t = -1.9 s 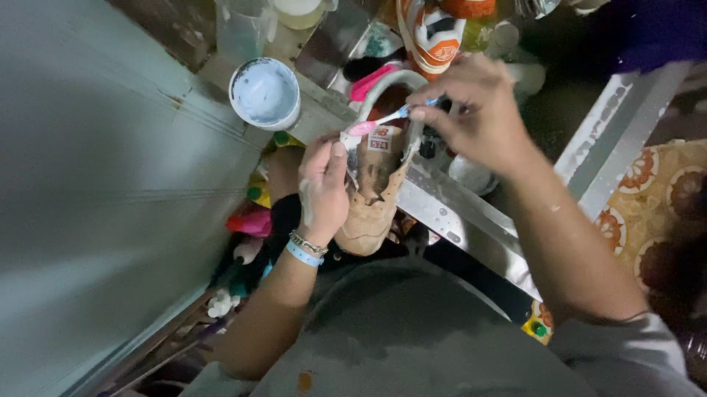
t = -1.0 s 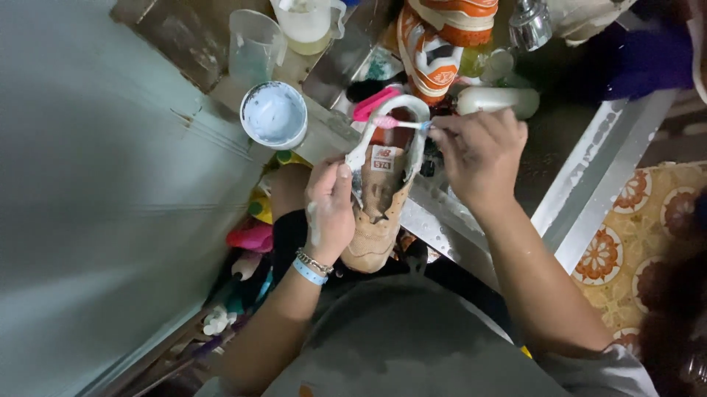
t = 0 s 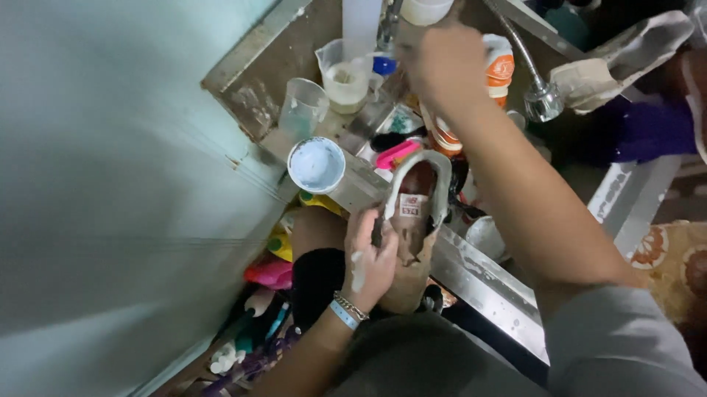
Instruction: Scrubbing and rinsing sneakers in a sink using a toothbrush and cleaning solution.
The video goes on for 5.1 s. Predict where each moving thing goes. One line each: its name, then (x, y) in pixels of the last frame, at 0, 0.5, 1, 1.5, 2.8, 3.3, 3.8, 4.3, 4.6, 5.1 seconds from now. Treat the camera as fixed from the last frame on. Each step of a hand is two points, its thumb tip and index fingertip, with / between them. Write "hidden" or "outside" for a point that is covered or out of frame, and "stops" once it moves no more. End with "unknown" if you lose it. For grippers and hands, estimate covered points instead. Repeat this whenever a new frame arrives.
pale tan soapy sneaker: (411, 229) (435, 242) (439, 246) (444, 241) outside outside stops
orange-brown sneaker with N logo: hidden outside outside outside outside outside outside outside (618, 232) (535, 204)
pink and blue toothbrush: (387, 54) (476, 164) (460, 152) (442, 172) (420, 174) (420, 174) (420, 174) (420, 174) hidden hidden
left hand: (389, 231)/(385, 213) (393, 223)/(392, 212) (394, 222)/(391, 213) (394, 222)/(399, 212) (444, 213)/(454, 200) (387, 212)/(395, 201) (406, 198)/(411, 193) (437, 200)/(443, 185) (462, 203)/(466, 162) (471, 173)/(430, 151)
right hand: (410, 60)/(410, 47) (504, 172)/(510, 166) (488, 157)/(489, 153) (467, 176)/(473, 175) (613, 247)/(631, 228) (689, 250)/(649, 228) outside/(690, 155) outside (612, 266)/(594, 245) (485, 223)/(537, 209)

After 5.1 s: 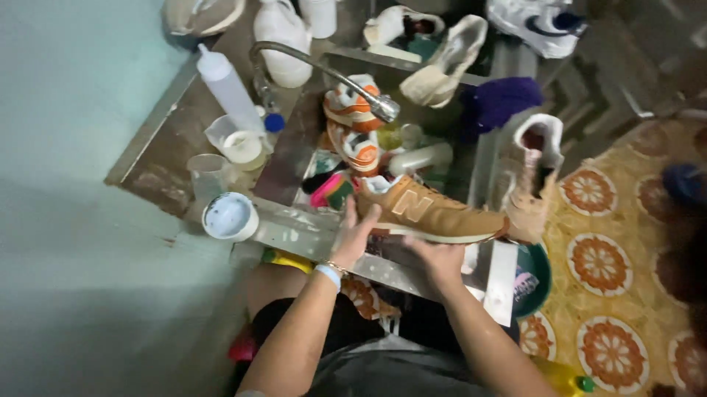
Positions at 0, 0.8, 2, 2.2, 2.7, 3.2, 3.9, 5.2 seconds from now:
orange-brown sneaker with N logo: (425, 212) (447, 170) (444, 166) (445, 162) (443, 168) (440, 164) (432, 175) (450, 139)
metal faucet handle: (263, 93) (280, 95) (301, 99) (301, 99) (301, 99) (301, 99) hidden hidden
left hand: (376, 205)/(348, 197) (286, 84)/(300, 86) (433, 197)/(413, 201) (447, 186)/(420, 192) (420, 165)/(416, 164) (425, 157)/(428, 167) (436, 172)/(431, 175) (400, 171)/(407, 174)
right hand: (408, 242)/(449, 211) (418, 185)/(483, 173) (443, 161)/(460, 176) (448, 175)/(448, 186) (445, 179)/(457, 187) (441, 173)/(453, 184) (438, 184)/(436, 200) (424, 188)/(468, 156)

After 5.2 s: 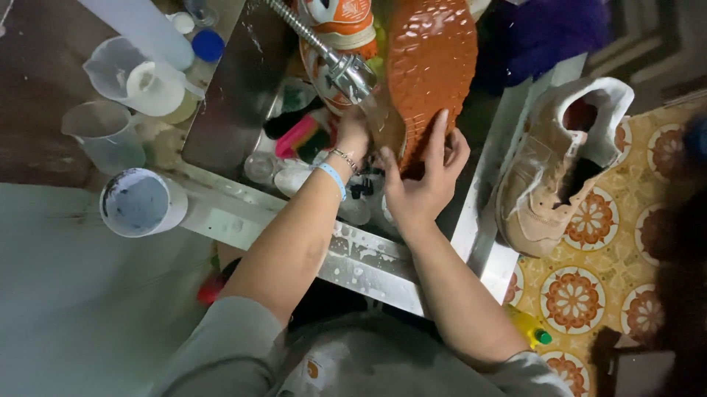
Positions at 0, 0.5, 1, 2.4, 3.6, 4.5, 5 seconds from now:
orange-brown sneaker with N logo: (425, 83) (372, 137) (306, 114) (290, 119) (296, 126) (296, 128) (297, 134)
black scrubbing brush: hidden hidden hidden (414, 198) (355, 167) (351, 190) (382, 160)
left hand: (365, 101)/(373, 106) (323, 122)/(341, 125) (279, 114)/(292, 107) (262, 122)/(272, 100) (257, 127)/(282, 116) (253, 130)/(288, 119) (254, 131)/(288, 120)
right hand: (385, 144)/(446, 111) (394, 139)/(374, 148) (369, 144)/(378, 146) (410, 204)/(416, 199) (370, 180)/(367, 159) (380, 192)/(373, 186) (396, 180)/(393, 171)

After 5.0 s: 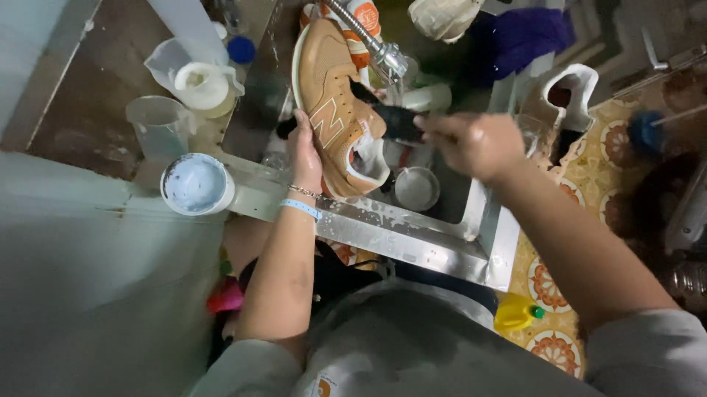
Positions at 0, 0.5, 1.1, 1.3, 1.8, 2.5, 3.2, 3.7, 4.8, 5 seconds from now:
orange-brown sneaker with N logo: (335, 112) (338, 115) (322, 116) (330, 106) (345, 102) (340, 111) (369, 122) (352, 110) (327, 96) (312, 107)
black scrubbing brush: (415, 127) (417, 146) (396, 193) (394, 193) (400, 168) (400, 149) (402, 194) (404, 156) (388, 167) (438, 164)
left hand: (302, 105)/(322, 104) (302, 106)/(328, 107) (299, 140)/(312, 134) (309, 138)/(318, 123) (330, 132)/(319, 105) (314, 125)/(332, 120) (341, 137)/(352, 114) (318, 119)/(328, 116) (299, 106)/(301, 111) (292, 107)/(300, 108)
right hand: (429, 143)/(425, 135) (432, 161)/(425, 153) (406, 193)/(402, 193) (399, 189)/(394, 192) (403, 159)/(400, 158) (426, 162)/(404, 150) (400, 183)/(399, 186) (431, 158)/(403, 147) (399, 174)/(395, 178) (448, 187)/(440, 170)

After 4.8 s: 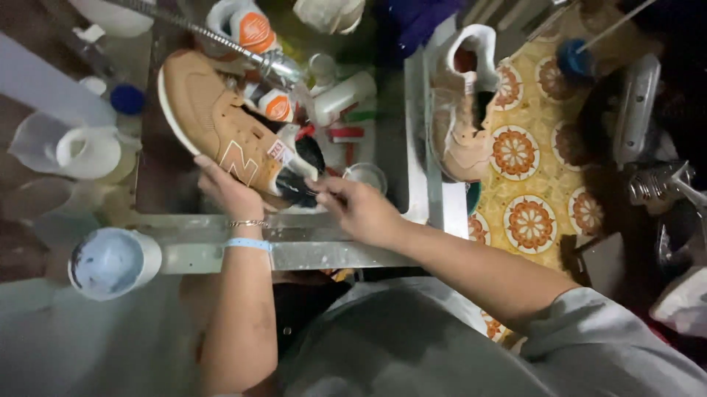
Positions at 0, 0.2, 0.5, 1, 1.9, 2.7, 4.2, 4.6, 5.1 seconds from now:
orange-brown sneaker with N logo: (230, 130) (215, 149) (250, 134) (261, 106) (279, 119) (286, 108) (304, 118) (309, 123) (311, 128)
black scrubbing brush: (309, 190) (366, 165) (370, 190) hidden hidden hidden hidden hidden hidden
left hand: (199, 152)/(210, 153) (188, 159)/(206, 152) (222, 130)/(211, 136) (245, 99)/(221, 114) (268, 91)/(240, 102) (297, 101)/(258, 93) (286, 119)/(294, 114) (272, 127)/(283, 129) (262, 117)/(277, 122)
right hand: (323, 193)/(321, 198) (382, 184)/(371, 169) (374, 189)/(375, 184) (304, 128)/(303, 123) (303, 92)/(306, 131) (316, 81)/(312, 114) (368, 101)/(359, 104) (330, 97)/(292, 131) (325, 121)/(320, 120)

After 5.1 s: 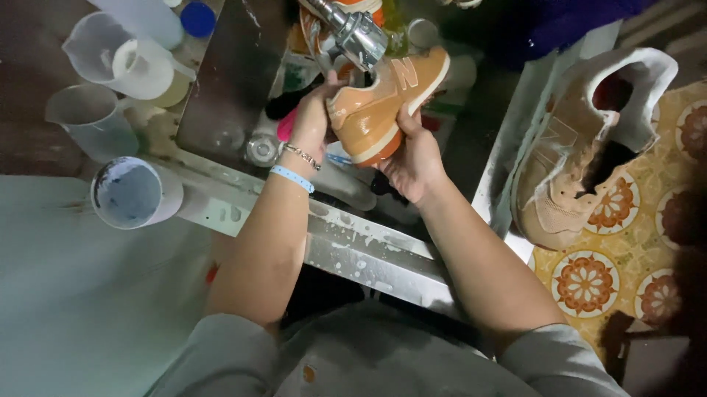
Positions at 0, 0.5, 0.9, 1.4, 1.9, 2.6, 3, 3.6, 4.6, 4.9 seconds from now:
orange-brown sneaker with N logo: (384, 105) (389, 89) (388, 94) (420, 85) (444, 70) (466, 8) (447, 44) (279, 152) (287, 140) (290, 142)
left hand: (336, 76)/(350, 83) (329, 103)/(345, 72) (334, 107)/(353, 72) (352, 80)/(367, 73) (402, 80)/(412, 68) outside outside (230, 174)/(269, 156) (255, 170)/(256, 148) (260, 170)/(260, 148)
right hand: (404, 105)/(398, 98) (434, 102)/(404, 90) (408, 101)/(416, 85) (386, 120)/(446, 105) (406, 114)/(473, 93) (417, 93)/(494, 55) (410, 110)/(485, 69) (332, 165)/(305, 179) (349, 151)/(351, 151) (351, 145)/(353, 147)

